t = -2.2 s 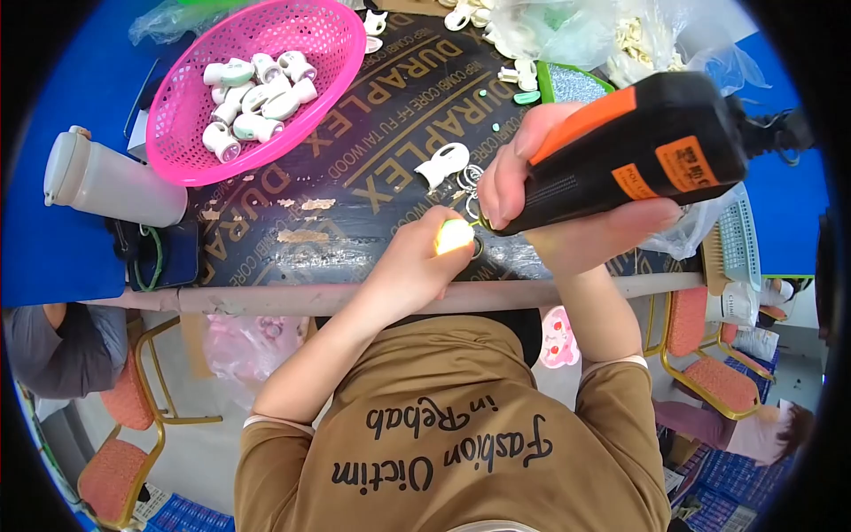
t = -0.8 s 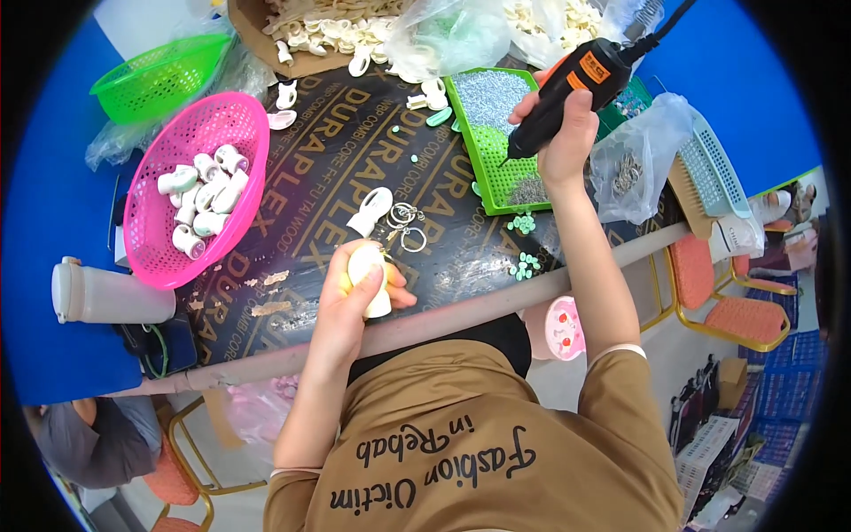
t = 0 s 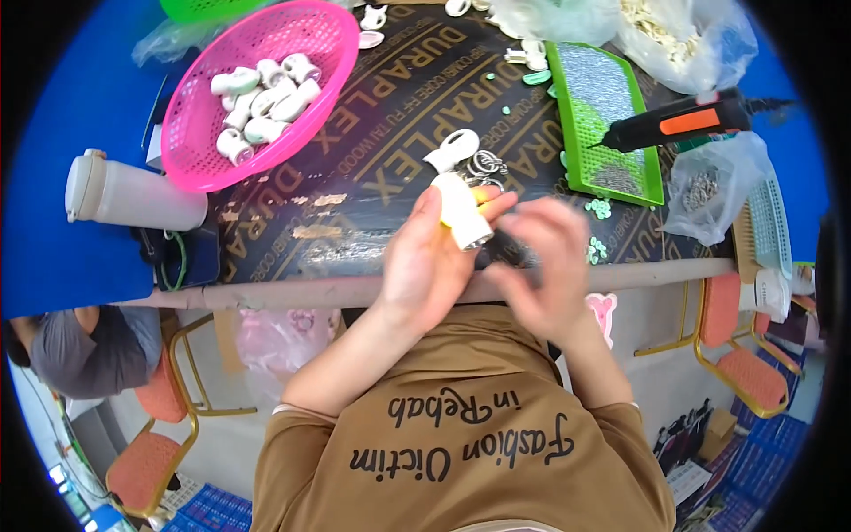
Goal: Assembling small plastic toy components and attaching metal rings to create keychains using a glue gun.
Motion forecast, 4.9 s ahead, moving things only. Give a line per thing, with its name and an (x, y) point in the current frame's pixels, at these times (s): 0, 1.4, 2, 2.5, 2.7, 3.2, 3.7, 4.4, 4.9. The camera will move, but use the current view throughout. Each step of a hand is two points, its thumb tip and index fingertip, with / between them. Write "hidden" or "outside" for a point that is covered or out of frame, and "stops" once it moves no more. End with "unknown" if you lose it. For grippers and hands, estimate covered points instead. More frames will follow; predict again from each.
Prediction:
black and orange electric screwdriver: (675, 124) (675, 124) (695, 88) (698, 101) (699, 112) (724, 137) (746, 149) (778, 248) (780, 303)
white and green toy flashlight keychain: (460, 210) (464, 261) (483, 265) (480, 265) (477, 262) (497, 265) (497, 265) (497, 265) (490, 262)
left hand: (426, 188)/(481, 183) (438, 284)/(467, 265) (459, 289)/(473, 274) (454, 288)/(466, 273) (458, 288)/(468, 274) (479, 238)/(487, 221) (589, 155)/(592, 150) (579, 190)/(601, 152) (576, 215)/(619, 166)
right hand: (494, 263)/(510, 221) (673, 182)/(677, 174) (657, 76)/(666, 53) (703, 87)/(669, 65) (704, 90)/(673, 74) (739, 110)/(709, 90) (750, 133)/(724, 103) (809, 347)/(805, 216) (778, 445)/(815, 303)

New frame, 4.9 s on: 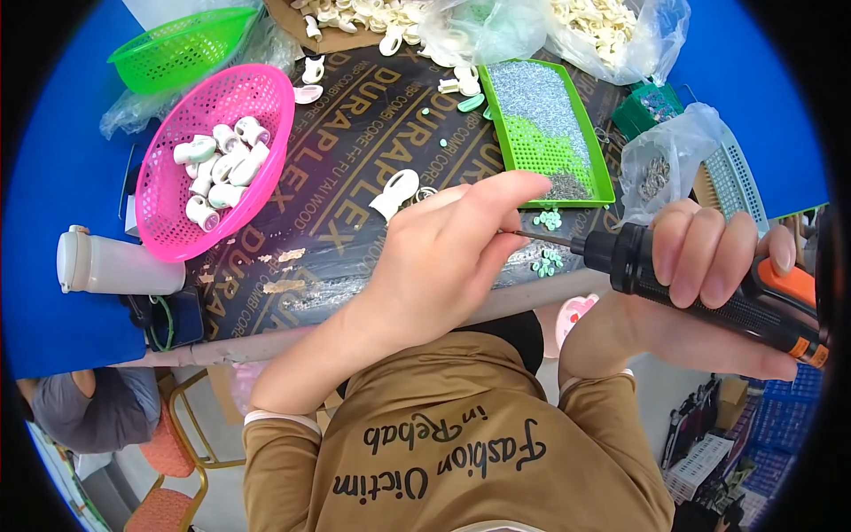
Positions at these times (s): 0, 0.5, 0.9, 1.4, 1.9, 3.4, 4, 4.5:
black and orange electric screwdriver: (718, 286) (674, 257) (598, 283) (569, 270) (540, 268) (603, 101) (627, 122) (627, 122)
white and green toy flashlight keychain: (441, 291) (434, 289) (447, 290) (448, 290) (446, 290) (454, 285) (464, 280) (466, 250)
left hand: (511, 234)/(537, 181) (433, 305)/(431, 268) (437, 318)/(440, 298) (438, 314)/(441, 298) (436, 314)/(441, 298) (453, 306)/(444, 270) (467, 314)/(449, 259) (449, 260)/(461, 233)
right hand: (765, 422)/(779, 269) (762, 349)/(731, 210) (707, 356)/(598, 221) (689, 370)/(548, 223) (663, 377)/(502, 230) (599, 100)/(595, 81) (497, 283)/(473, 243) (530, 242)/(464, 208)

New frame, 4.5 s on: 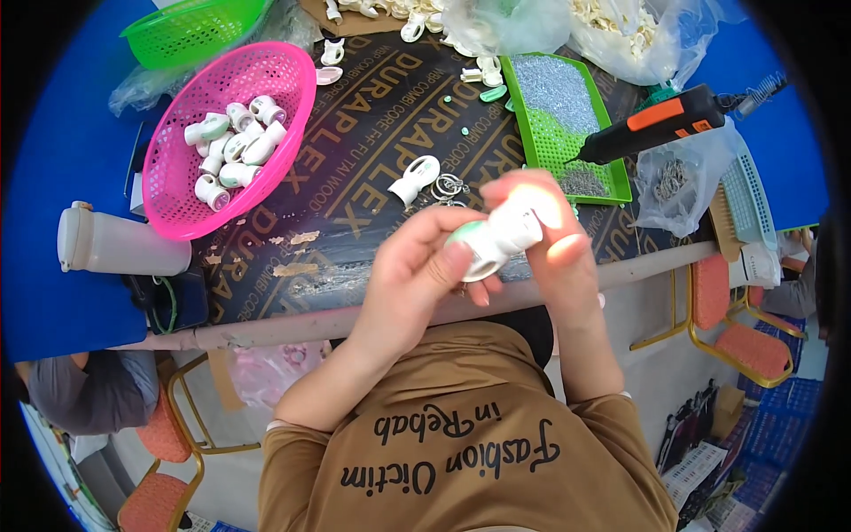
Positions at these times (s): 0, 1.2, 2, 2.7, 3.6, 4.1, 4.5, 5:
white and green toy flashlight keychain: (492, 239) (502, 271) (461, 297) (453, 296) (448, 278) (448, 278) (450, 277) (469, 276)
left hand: (475, 248)/(487, 222) (484, 291)/(500, 233) (473, 311)/(465, 275) (461, 314)/(455, 288) (443, 293)/(449, 260) (444, 292)/(449, 259) (446, 292)/(450, 260) (402, 334)/(409, 321)
right hand: (561, 234)/(493, 196) (544, 293)/(490, 240) (488, 283)/(451, 284) (485, 300)/(445, 289) (457, 284)/(452, 253) unknown

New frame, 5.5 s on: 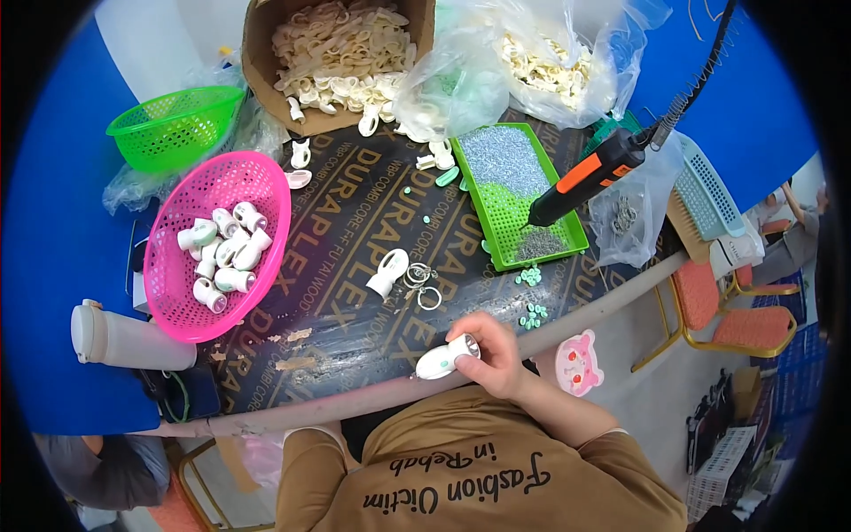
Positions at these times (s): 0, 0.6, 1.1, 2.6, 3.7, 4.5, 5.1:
white and green toy flashlight keychain: (447, 358) (446, 360) (440, 363) (435, 345) (247, 319) (186, 252) hidden
left hand: (400, 384)/(402, 375) (399, 374)/(401, 365) (407, 373)/(411, 364) (433, 359)/(433, 330) (226, 338)/(255, 286) (196, 243)/(170, 220) (381, 296)/(383, 268)
right hand: (450, 360)/(451, 337) (449, 364)/(450, 340) (445, 368)/(445, 343) (442, 353)/(433, 325) (460, 316)/(457, 307) (454, 320)/(451, 313) (441, 296)/(426, 283)

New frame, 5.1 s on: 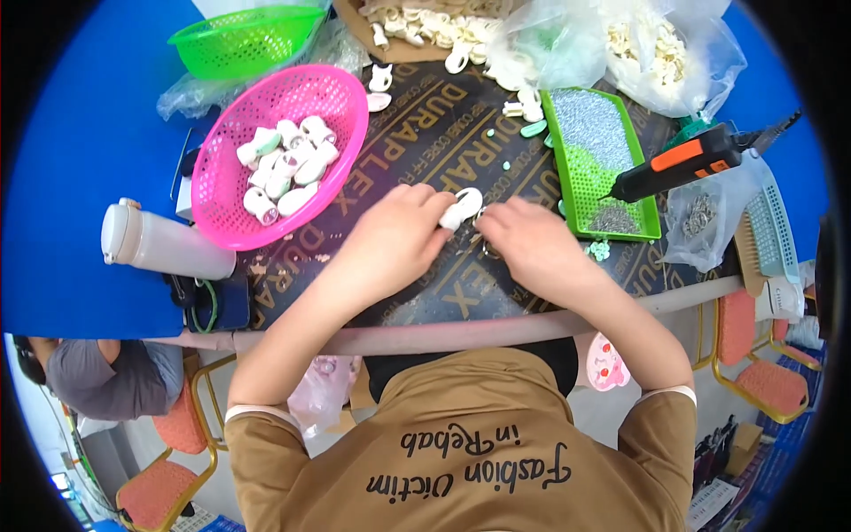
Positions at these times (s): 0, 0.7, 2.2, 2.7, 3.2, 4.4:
white plastic toy half shell: (460, 209) (452, 208) (448, 194) (445, 200) (444, 213) (439, 248)
bunch of metal key rings: (484, 219) (531, 237) (525, 222) (530, 213) (501, 189) (472, 230)
left hand: (443, 233)/(451, 204) (440, 212)/(452, 194) (452, 185)/(456, 191) (454, 191)/(457, 195) (454, 201)/(457, 206) (476, 213)/(479, 213)
right hand: (503, 247)/(491, 230) (526, 244)/(522, 242) (536, 186)/(507, 179) (540, 176)/(527, 190) (502, 174)/(478, 164) (475, 202)/(451, 199)

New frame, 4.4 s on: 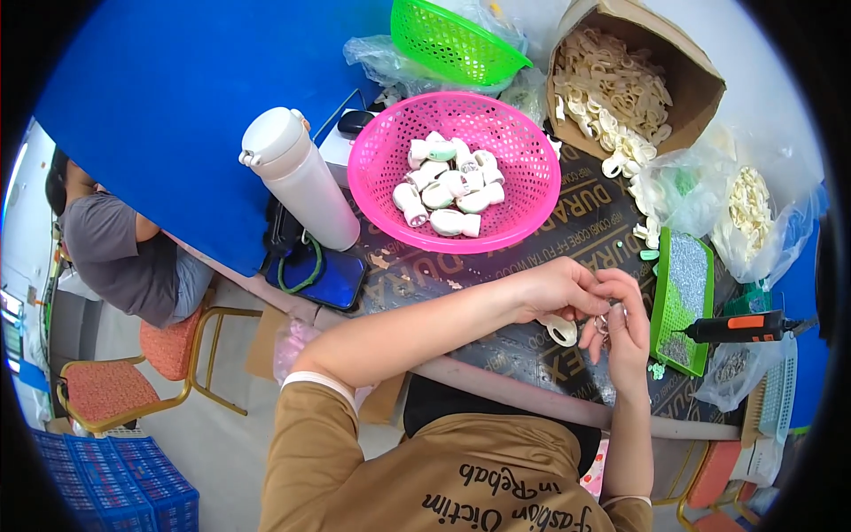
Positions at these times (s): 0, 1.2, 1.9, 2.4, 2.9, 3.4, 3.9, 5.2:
bunch of metal key rings: (602, 323) (594, 299) (594, 290) (595, 286) (594, 295) (599, 294) (602, 294) (589, 280)
left hand: (605, 310)/(603, 310) (594, 296)/(595, 299) (597, 300)/(594, 301) (594, 293)/(595, 295) (596, 303)/(596, 305) (595, 304)/(590, 301) (597, 309)/(592, 304) (577, 270)/(571, 278)
right hand: (614, 303)/(599, 292) (600, 296)/(609, 292) (599, 294)/(603, 288) (585, 306)/(603, 277) (588, 310)/(601, 286) (590, 307)/(605, 284) (592, 309)/(609, 284) (598, 263)/(595, 247)

